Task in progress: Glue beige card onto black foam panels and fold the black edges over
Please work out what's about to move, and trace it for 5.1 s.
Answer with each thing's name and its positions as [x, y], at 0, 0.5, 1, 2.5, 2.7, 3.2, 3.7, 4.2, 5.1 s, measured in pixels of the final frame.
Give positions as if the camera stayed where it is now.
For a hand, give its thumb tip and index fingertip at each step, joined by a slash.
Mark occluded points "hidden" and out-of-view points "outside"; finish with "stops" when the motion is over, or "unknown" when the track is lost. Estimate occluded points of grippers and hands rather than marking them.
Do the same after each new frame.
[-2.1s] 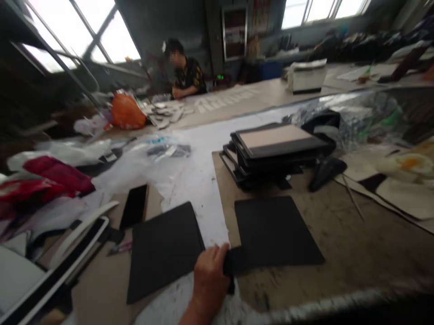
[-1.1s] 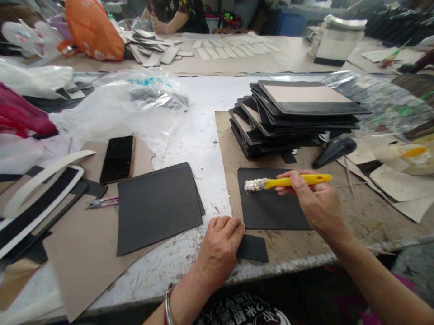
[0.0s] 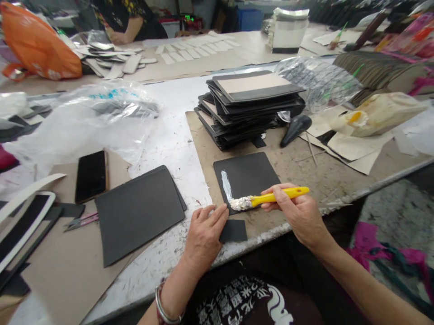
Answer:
yellow-handled glue brush: [270, 198] [286, 193] [323, 186] [320, 178] [327, 171] [328, 186] [314, 186] [269, 191] [308, 172]
right hand: [273, 187]/[267, 194] [290, 182]/[285, 188] [329, 175]/[323, 182] [322, 167]/[314, 177] [329, 163]/[318, 171] [331, 173]/[322, 183] [320, 173]/[310, 182] [273, 178]/[265, 187] [313, 160]/[304, 168]

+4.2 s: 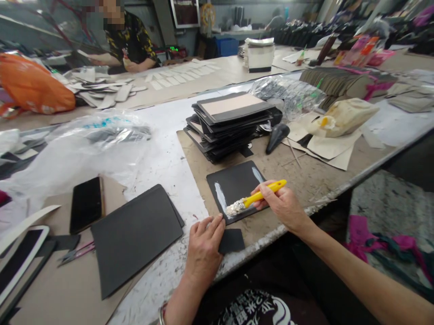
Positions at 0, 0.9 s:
yellow-handled glue brush: [256, 197] [287, 176]
right hand: [258, 185]/[254, 194] [288, 165]/[284, 173]

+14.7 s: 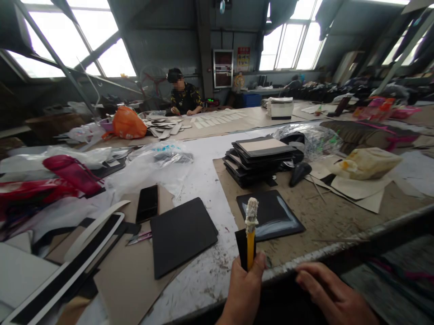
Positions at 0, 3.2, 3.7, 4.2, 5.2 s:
yellow-handled glue brush: [251, 237] hidden hidden outside [345, 237]
small black strip: [242, 247] hidden hidden [299, 263] [241, 234]
beige card sheet: hidden hidden outside [365, 242] [283, 223]

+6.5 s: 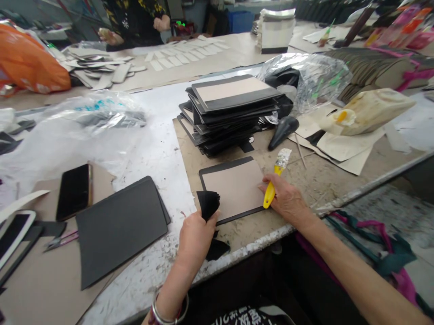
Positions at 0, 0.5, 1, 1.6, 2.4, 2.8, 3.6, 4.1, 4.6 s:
small black strip: [208, 208] [218, 213] [214, 215] [213, 218] [219, 223] [218, 226] [216, 228] stops
left hand: [215, 212]/[213, 225] [211, 222]/[214, 219] [214, 222]/[211, 218] [213, 223]/[212, 219] [199, 234]/[212, 220] stops

